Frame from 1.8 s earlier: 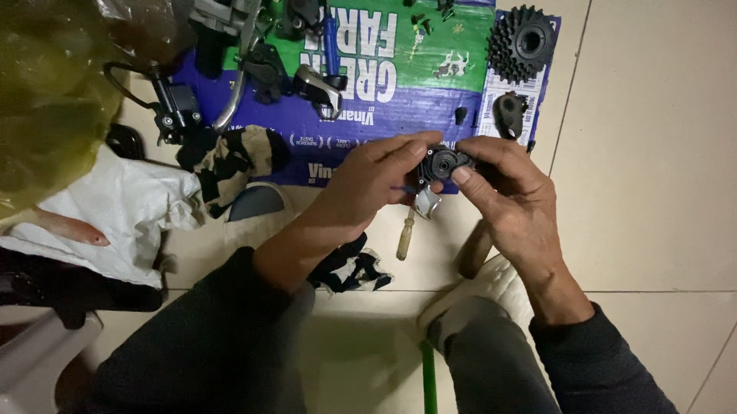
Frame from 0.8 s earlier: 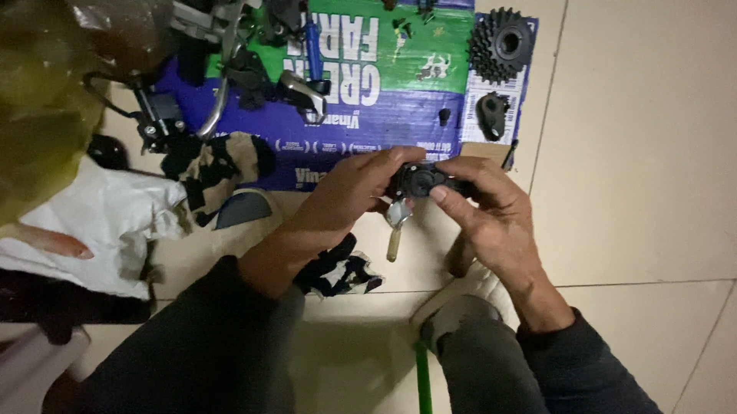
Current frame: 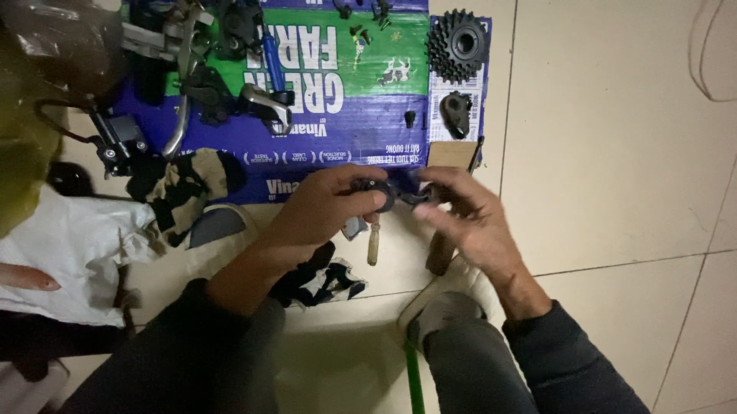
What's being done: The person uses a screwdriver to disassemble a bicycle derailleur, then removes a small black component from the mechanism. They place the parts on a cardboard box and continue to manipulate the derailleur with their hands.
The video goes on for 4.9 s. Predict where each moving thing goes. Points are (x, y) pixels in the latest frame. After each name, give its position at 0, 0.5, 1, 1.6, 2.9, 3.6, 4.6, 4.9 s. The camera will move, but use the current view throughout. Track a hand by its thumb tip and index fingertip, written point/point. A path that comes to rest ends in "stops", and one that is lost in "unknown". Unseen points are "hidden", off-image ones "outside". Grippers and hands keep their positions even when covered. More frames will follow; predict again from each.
black bicycle shifter mechanism with silver clamp: (378, 198) (371, 191) (369, 188) (368, 183) (387, 184) (401, 191) (395, 188) (405, 187)
left hand: (380, 193)/(383, 174) (373, 188)/(375, 167) (365, 187)/(371, 170) (364, 179)/(372, 163) (384, 202)/(389, 155) (378, 194)/(391, 165) (376, 196)/(385, 157) (388, 198)/(396, 158)
right hand: (414, 210)/(422, 173) (463, 139)/(484, 119) (474, 135)/(468, 129) (472, 134)/(483, 125) (395, 204)/(412, 155) (414, 197)/(424, 154) (402, 192)/(422, 148) (419, 193)/(420, 163)

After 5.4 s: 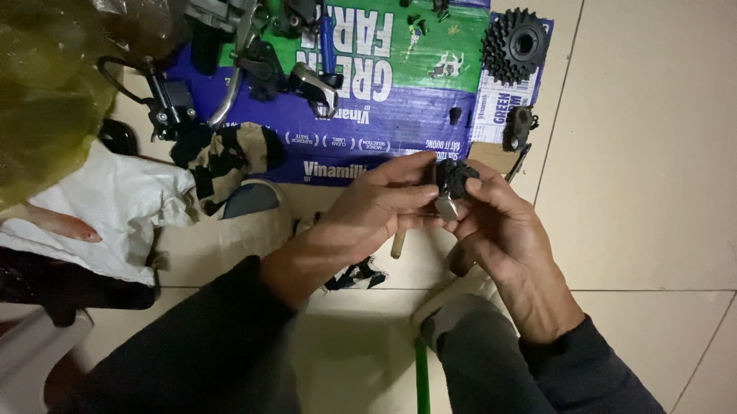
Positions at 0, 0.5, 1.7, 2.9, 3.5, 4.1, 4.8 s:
black bicycle shifter mechanism with silver clamp: (453, 182) (465, 185) (426, 180) (434, 185) (434, 192) (433, 198) (431, 201)
left hand: (441, 191)/(445, 149) (438, 180)/(453, 150) (407, 175)/(434, 187) (421, 177)/(435, 185) (434, 191)/(430, 168) (422, 176)/(434, 178) (424, 177)/(437, 184)
right hand: (465, 180)/(458, 162) (484, 196)/(475, 159) (442, 206)/(467, 141) (462, 201)/(473, 141) (455, 206)/(453, 174) (445, 204)/(447, 191) (446, 207)/(449, 195)

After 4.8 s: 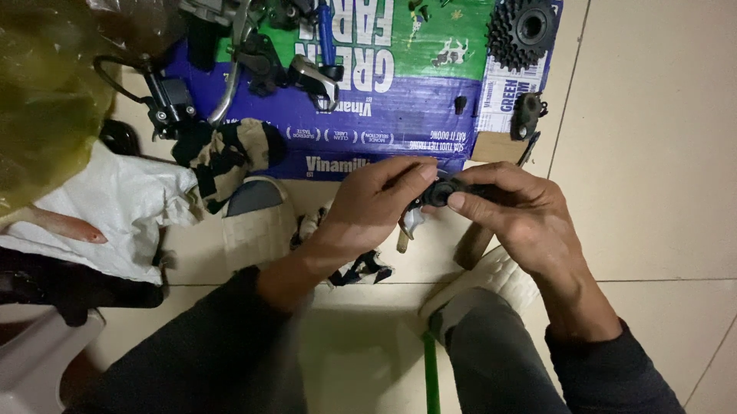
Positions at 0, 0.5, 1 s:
left hand: (428, 169)/(441, 175) (428, 167)/(440, 176) (424, 164)/(416, 191)
right hand: (451, 200)/(454, 187) (450, 200)/(451, 187) (464, 201)/(467, 179)

